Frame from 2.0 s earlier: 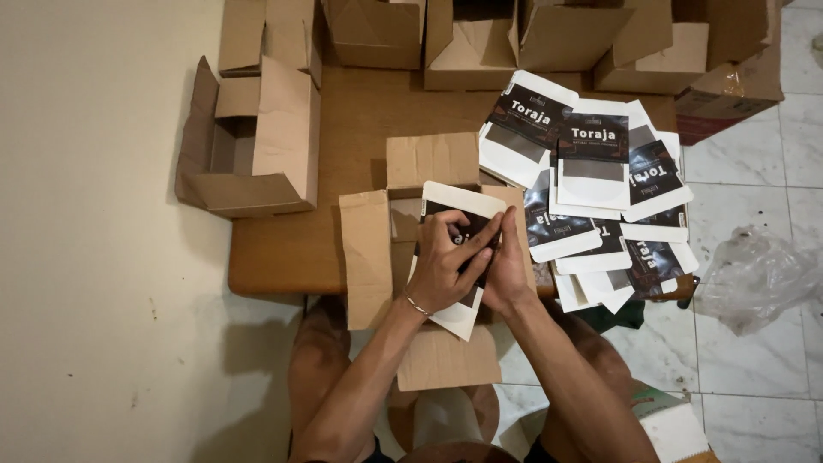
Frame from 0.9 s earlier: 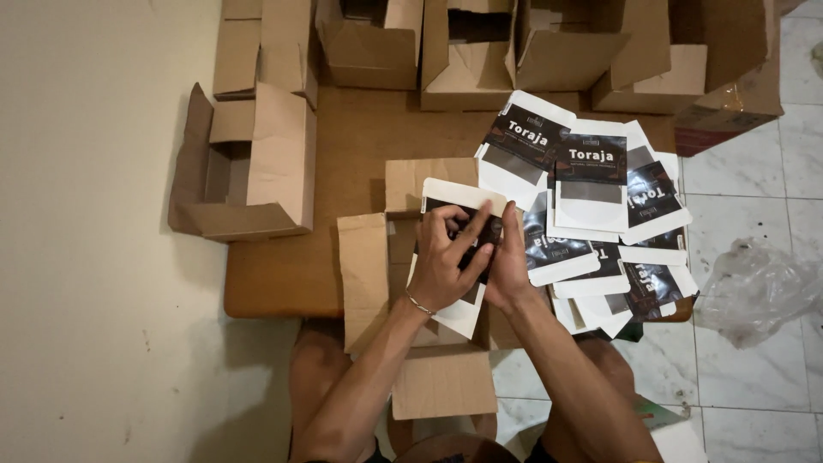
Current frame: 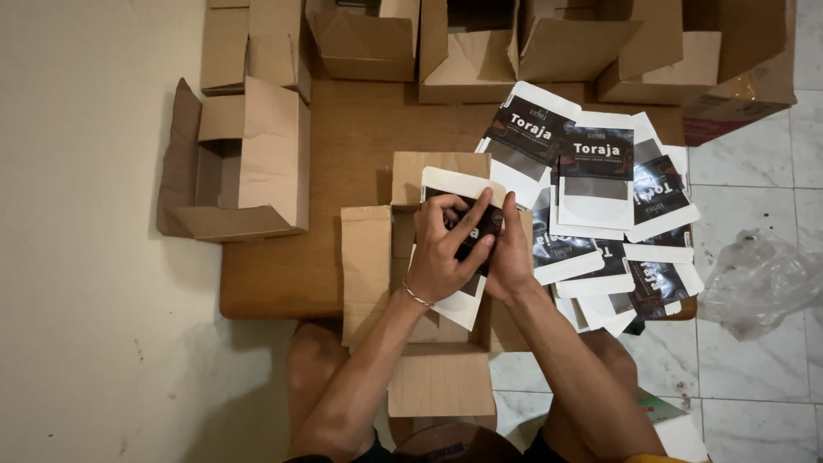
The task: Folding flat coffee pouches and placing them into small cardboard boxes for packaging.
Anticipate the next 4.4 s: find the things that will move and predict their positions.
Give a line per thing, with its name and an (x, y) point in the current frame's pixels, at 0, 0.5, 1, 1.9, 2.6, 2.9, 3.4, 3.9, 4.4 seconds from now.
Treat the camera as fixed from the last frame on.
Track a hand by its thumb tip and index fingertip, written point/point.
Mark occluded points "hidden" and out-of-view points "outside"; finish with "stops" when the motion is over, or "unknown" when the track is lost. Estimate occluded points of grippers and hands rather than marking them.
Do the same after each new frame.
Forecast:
flat black and white Toraja coffee pouch: (455, 246) (457, 243) (456, 241) (448, 235) (452, 237) (454, 239) (464, 237) stops
left hand: (495, 239)/(493, 192) (496, 237)/(492, 189) (490, 234)/(479, 183) (478, 232)/(478, 191) (477, 229)/(481, 193) (473, 226)/(481, 196) (477, 221)/(479, 187) (484, 227)/(487, 191) (484, 223)/(482, 185)
right hand: (523, 194)/(461, 199) (522, 197)/(460, 199) (516, 198)/(460, 198) (512, 192)/(454, 197) (512, 194)/(456, 197) (515, 192)/(456, 196) (535, 190)/(476, 194) (529, 177)/(474, 192) (525, 179)/(470, 191)

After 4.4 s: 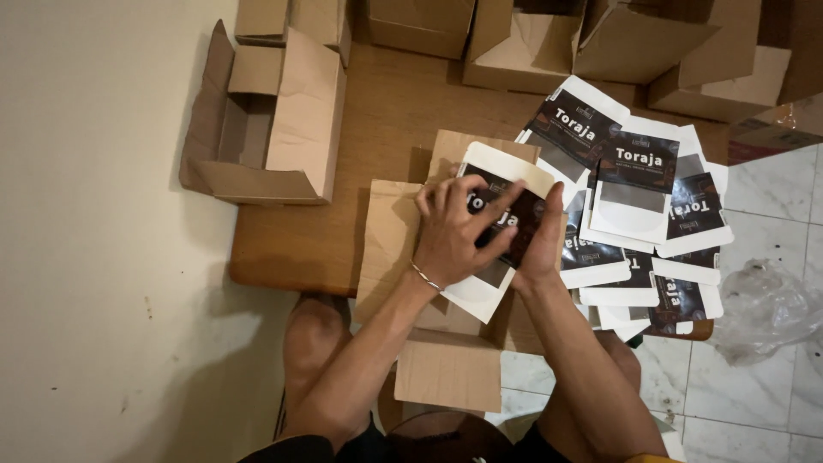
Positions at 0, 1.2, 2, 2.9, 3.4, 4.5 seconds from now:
flat black and white Toraja coffee pouch: (494, 230) (496, 225) (488, 226) (485, 227) (486, 225) (495, 180)
left hand: (514, 224)/(519, 183) (502, 212)/(508, 172) (481, 204)/(486, 157) (464, 193)/(467, 145) (463, 193)/(463, 148) (483, 223)/(488, 257)
right hand: (568, 185)/(503, 187) (581, 179)/(516, 174) (569, 183)/(510, 176) (579, 182)/(504, 174) (569, 192)/(501, 176) (541, 185)/(573, 185)

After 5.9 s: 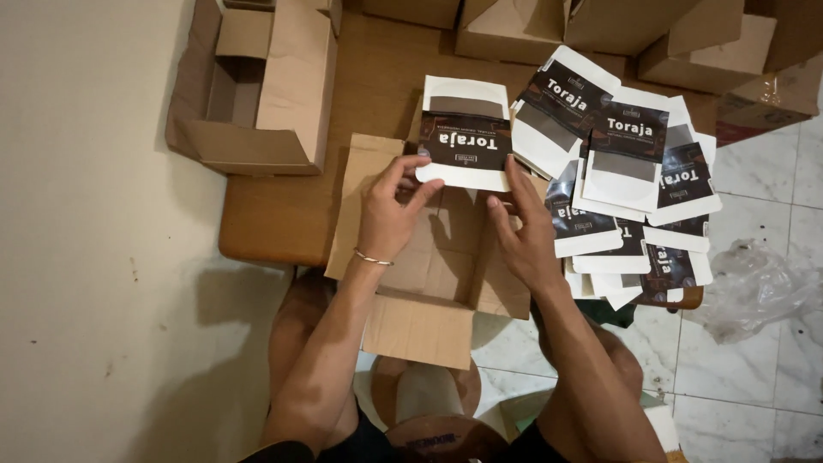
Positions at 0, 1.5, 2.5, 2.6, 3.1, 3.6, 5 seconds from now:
flat black and white Toraja coffee pouch: (464, 132) (467, 137) (467, 143) (468, 149) (469, 153) (468, 152) (466, 144)
left hand: (446, 186)/(431, 162) (448, 183)/(443, 160) (450, 195)/(446, 171) (447, 200)/(444, 181) (448, 205)/(455, 193) (447, 200)/(455, 183) (450, 200)/(453, 176)
right hand: (492, 200)/(510, 152) (494, 194)/(501, 161) (489, 206)/(490, 182) (488, 209)/(487, 189) (488, 208)/(490, 185) (476, 216)/(479, 188) (461, 224)/(474, 178)

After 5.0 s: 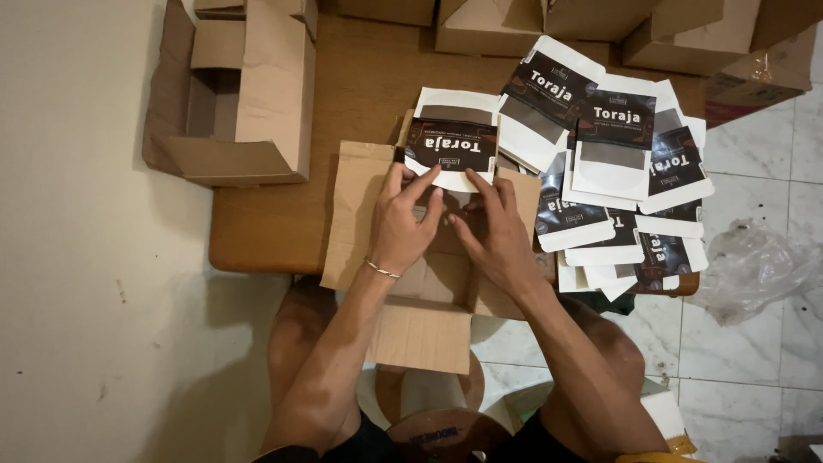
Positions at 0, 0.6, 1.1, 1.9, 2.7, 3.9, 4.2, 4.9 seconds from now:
flat black and white Toraja coffee pouch: (453, 139) (452, 141) (453, 137) (459, 140) (465, 148) (448, 176) (458, 201) (439, 214)
left hand: (440, 196)/(441, 172) (441, 196)/(442, 174) (443, 195)/(444, 171) (449, 201)/(452, 174) (449, 201)/(459, 186) (404, 192)/(385, 175) (397, 185)/(388, 172) (399, 169)/(398, 158)
right hand: (452, 220)/(462, 172) (452, 219)/(461, 173) (453, 218)/(465, 170) (454, 222)/(465, 169) (453, 228)/(463, 176) (423, 277)/(411, 255) (459, 242)/(449, 238) (464, 217)/(474, 191)

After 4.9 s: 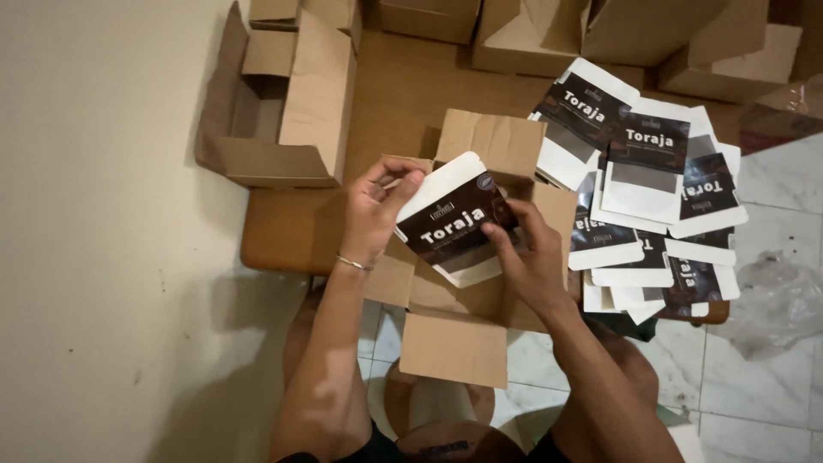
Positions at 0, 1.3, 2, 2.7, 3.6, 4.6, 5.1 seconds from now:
flat black and white Toraja coffee pouch: (458, 223) (460, 232) (461, 233) (464, 216) (485, 236) (473, 244) (476, 238)
left hand: (422, 177)/(421, 166) (433, 191)/(433, 192) (460, 200)/(459, 184) (453, 174)/(457, 168) (458, 227)/(451, 184) (463, 235)/(444, 179) (470, 234)/(457, 176)
right hand: (482, 227)/(493, 202) (490, 230)/(515, 200) (487, 212)/(496, 175) (447, 229)/(495, 161) (494, 237)/(541, 190) (492, 240)/(529, 195) (484, 240)/(520, 192)

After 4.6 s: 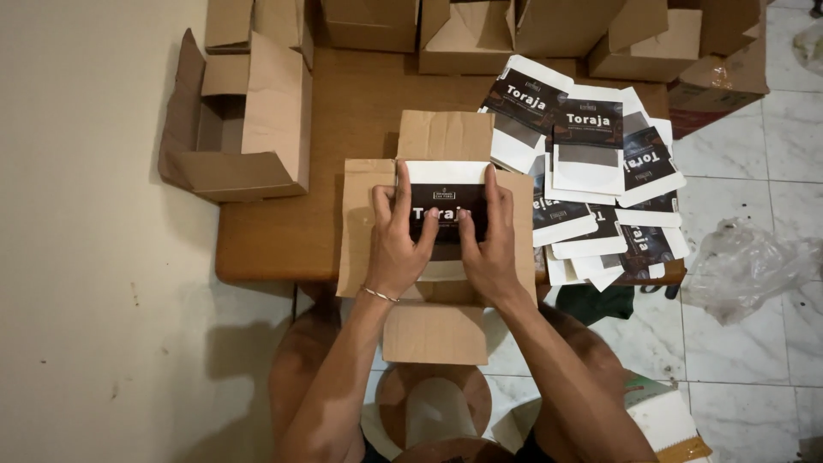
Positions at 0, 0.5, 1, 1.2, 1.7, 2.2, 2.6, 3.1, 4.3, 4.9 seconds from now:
flat black and white Toraja coffee pouch: (445, 219) (447, 213) (448, 212) (448, 213) (451, 209) (452, 204) (455, 201) (471, 200) (473, 156) (498, 196)
left hand: (436, 212)/(411, 162) (442, 211)/(422, 159) (444, 211)/(437, 164) (445, 210)/(432, 160) (446, 209)/(444, 163) (447, 208)/(451, 165) (436, 199)/(426, 150) (440, 216)/(476, 185) (411, 185)/(393, 169) (432, 196)/(442, 181)
right hand: (462, 214)/(487, 165) (456, 215)/(479, 165) (451, 216)/(467, 166) (451, 218)/(471, 166) (449, 218)/(466, 168) (444, 220)/(461, 167) (445, 215)/(479, 156) (422, 247)/(500, 150) (512, 186)/(531, 154) (592, 214)/(541, 137)

